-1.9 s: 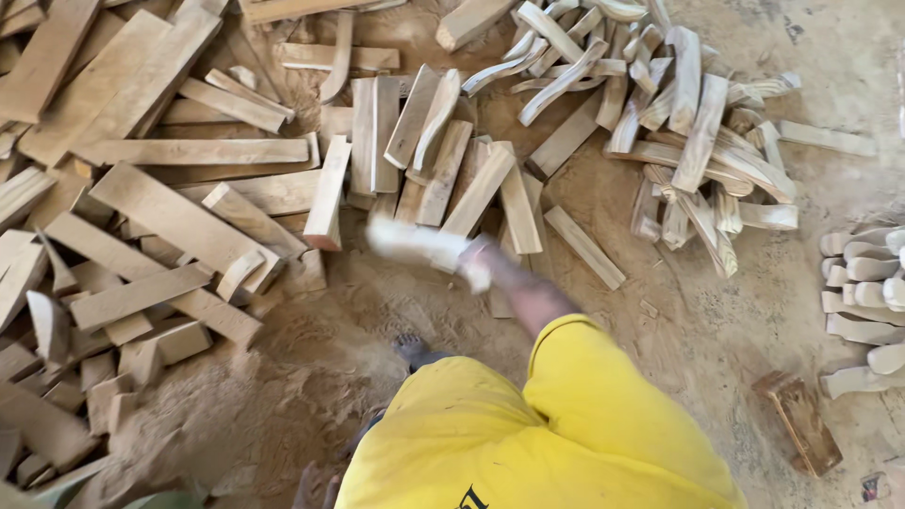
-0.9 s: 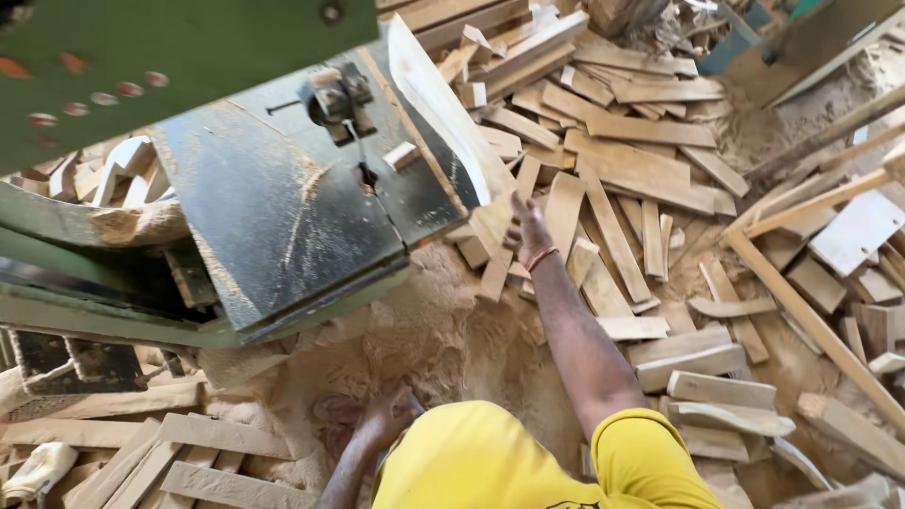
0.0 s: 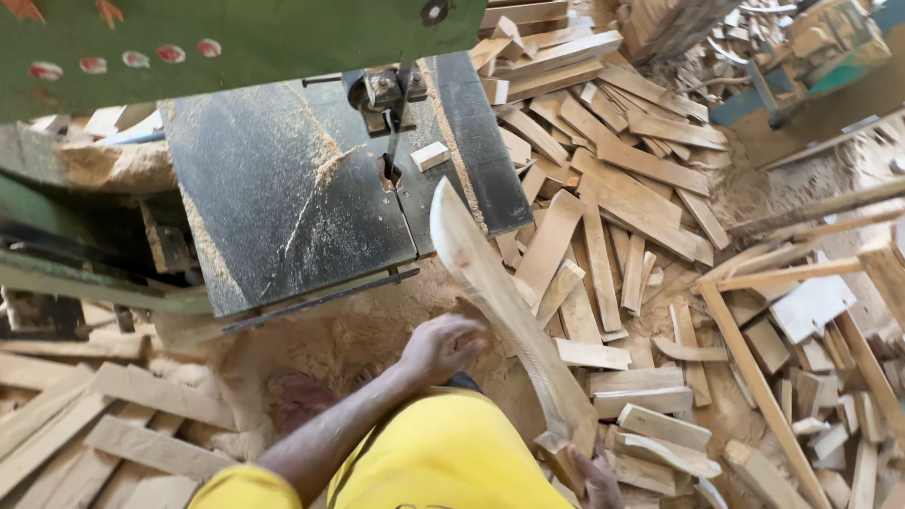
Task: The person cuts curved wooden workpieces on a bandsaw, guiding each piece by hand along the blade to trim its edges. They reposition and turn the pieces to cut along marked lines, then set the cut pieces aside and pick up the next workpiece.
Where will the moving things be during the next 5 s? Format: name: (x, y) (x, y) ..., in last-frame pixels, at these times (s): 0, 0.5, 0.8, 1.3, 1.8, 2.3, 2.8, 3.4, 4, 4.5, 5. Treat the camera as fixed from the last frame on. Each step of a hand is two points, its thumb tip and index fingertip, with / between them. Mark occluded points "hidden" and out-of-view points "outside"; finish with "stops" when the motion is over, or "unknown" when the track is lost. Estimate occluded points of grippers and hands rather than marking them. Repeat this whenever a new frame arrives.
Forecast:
long curved wooden workpiece: (515, 322) (514, 263) (509, 254) (502, 256) (498, 255) (495, 256) (493, 250) (490, 243) (486, 242) (482, 236) (480, 230)
left hand: (479, 348)/(481, 335) (525, 240)/(497, 241) (516, 230)/(494, 235) (515, 234)/(488, 239) (512, 229)/(491, 233) (506, 228)/(488, 233) (504, 225)/(485, 227) (502, 218)/(484, 222) (497, 213)/(480, 215) (493, 209)/(475, 212) (489, 202)/(474, 206)
right hand: (569, 443)/(578, 413) (581, 348)/(574, 334) (575, 339)/(563, 327) (567, 351)/(560, 341) (562, 350)/(554, 340) (557, 350)/(551, 344) (554, 341)/(551, 333) (552, 337)/(546, 330) (548, 335)/(541, 326) (542, 330)/(538, 322) (538, 327)/(534, 318)

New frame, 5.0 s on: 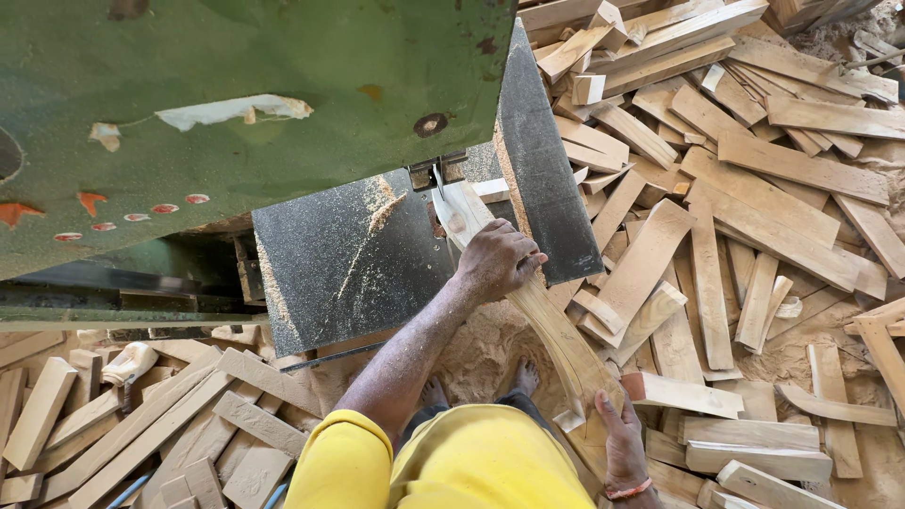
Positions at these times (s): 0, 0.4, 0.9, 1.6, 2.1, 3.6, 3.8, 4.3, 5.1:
long curved wooden workpiece: (527, 296) (524, 292) (519, 285) (515, 281) (507, 272) (492, 256) (489, 253) (489, 246) (500, 248)
left hand: (545, 257)/(529, 257) (543, 253)/(527, 254) (535, 250)/(521, 249) (566, 302)/(539, 290) (561, 300)/(541, 285) (565, 340)/(528, 314) (562, 337)/(529, 312) (559, 328)/(536, 303) (529, 361)/(525, 328)
right hand: (602, 394)/(600, 379) (597, 391)/(596, 377) (587, 389)/(587, 372) (577, 386)/(571, 374) (565, 382)/(564, 364) (546, 366)/(549, 349) (545, 363)/(548, 347) (540, 356)/(543, 341) (546, 352)/(546, 333)

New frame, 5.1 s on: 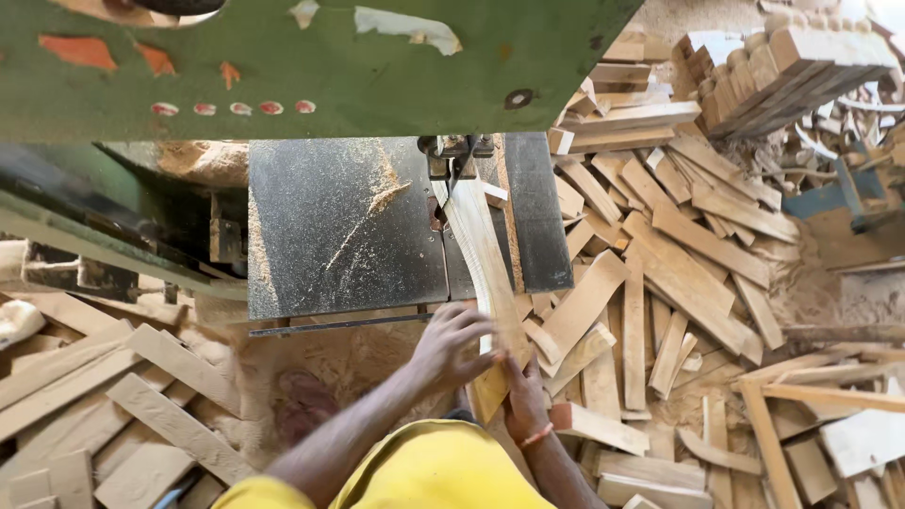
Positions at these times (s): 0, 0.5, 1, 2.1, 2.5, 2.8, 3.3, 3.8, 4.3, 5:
long curved wooden workpiece: (484, 254) (481, 228) (478, 226) (477, 225) (475, 218) (474, 216) (472, 216) (469, 209) (470, 208) (468, 201)
left hand: (498, 359)/(497, 329) (509, 411)/(478, 348) (499, 396)/(466, 347) (489, 390)/(459, 341) (483, 385)/(454, 334) (482, 391)/(451, 342) (474, 394)/(445, 344) (465, 384)/(440, 332) (465, 388)/(438, 338) (458, 377)/(431, 326)
right hand: (511, 355)/(510, 340) (480, 290)/(493, 234) (477, 288)/(487, 235) (473, 283)/(487, 230) (469, 276)/(486, 223) (467, 285)/(488, 232) (464, 287)/(487, 231) (459, 276)/(485, 223) (458, 283)/(484, 229) (453, 273)/(483, 218)

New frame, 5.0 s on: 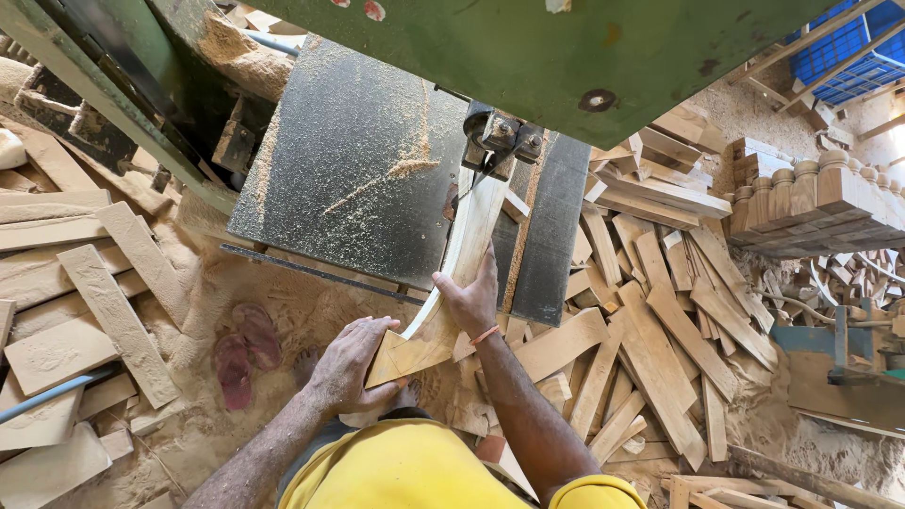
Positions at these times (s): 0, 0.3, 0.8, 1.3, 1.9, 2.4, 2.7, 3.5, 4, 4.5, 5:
left hand: (400, 380)/(394, 320) (400, 375)/(395, 313) (392, 364)/(391, 303) (388, 378)/(385, 318) (394, 364)/(390, 305) (393, 358)/(391, 296) (399, 350)/(394, 289) (403, 335)/(396, 277) (402, 341)/(394, 284) (404, 331)/(395, 277) (400, 330)/(388, 273)
right hand: (436, 276)/(486, 234) (438, 269)/(489, 229) (434, 260)/(485, 221) (420, 293)/(484, 248) (426, 285)/(479, 238) (430, 279)/(482, 234) (430, 272)/(483, 226) (431, 255)/(489, 214) (416, 287)/(472, 247) (414, 282)/(476, 238) (406, 282)/(475, 237)

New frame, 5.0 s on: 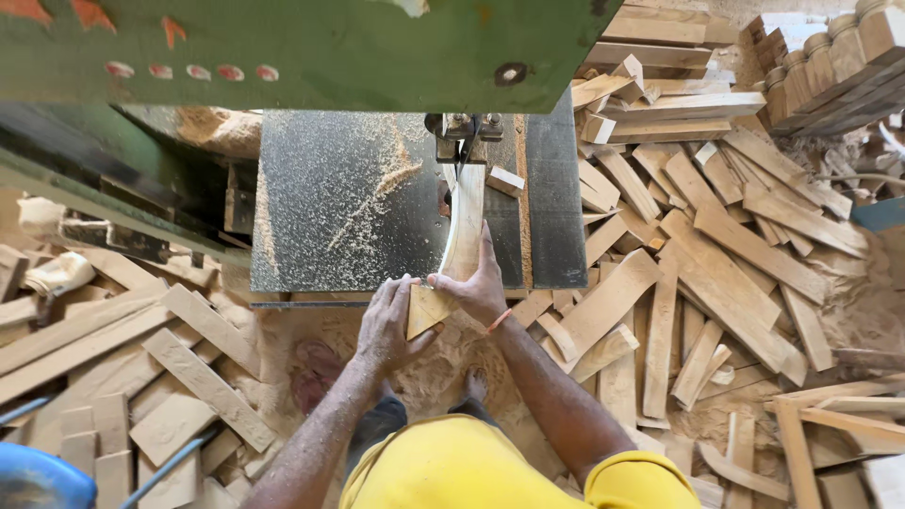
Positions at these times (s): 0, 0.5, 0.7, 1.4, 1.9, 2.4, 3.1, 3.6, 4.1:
left hand: (438, 325)/(410, 276) (438, 325)/(413, 278) (441, 321)/(414, 275) (439, 322)/(413, 274) (440, 319)/(412, 271) (441, 316)/(414, 270) (445, 311)/(416, 264) (448, 307)/(418, 259) (450, 302)/(419, 254)
right hand: (429, 279)/(483, 215) (428, 279)/(480, 212) (431, 277)/(481, 212) (430, 277)/(482, 209) (430, 274)/(483, 208) (432, 273)/(487, 207) (434, 267)/(488, 202) (435, 264)/(490, 198) (437, 256)/(487, 190)

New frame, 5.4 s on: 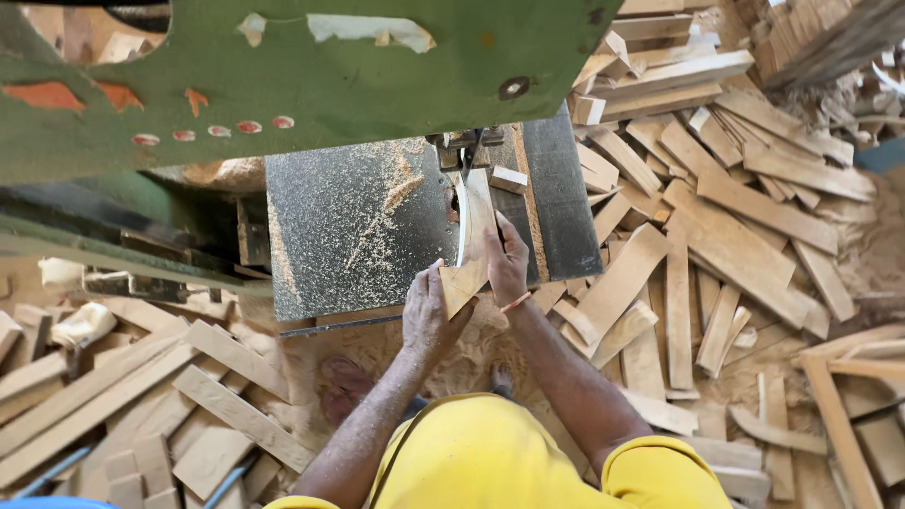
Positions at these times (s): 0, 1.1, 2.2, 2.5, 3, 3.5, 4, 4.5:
left hand: (473, 299)/(436, 257) (466, 310)/(440, 270) (472, 295)/(441, 257) (473, 290)/(443, 251) (476, 285)/(444, 248) (481, 271)/(448, 236) (485, 266)/(449, 231) (488, 258)/(452, 226)
right hand: (488, 232)/(488, 212) (499, 224)/(494, 213) (499, 209)/(491, 202) (503, 204)/(494, 195) (503, 194)/(493, 188) (504, 183)/(494, 174) (503, 173)/(495, 166) (501, 167)/(491, 163)

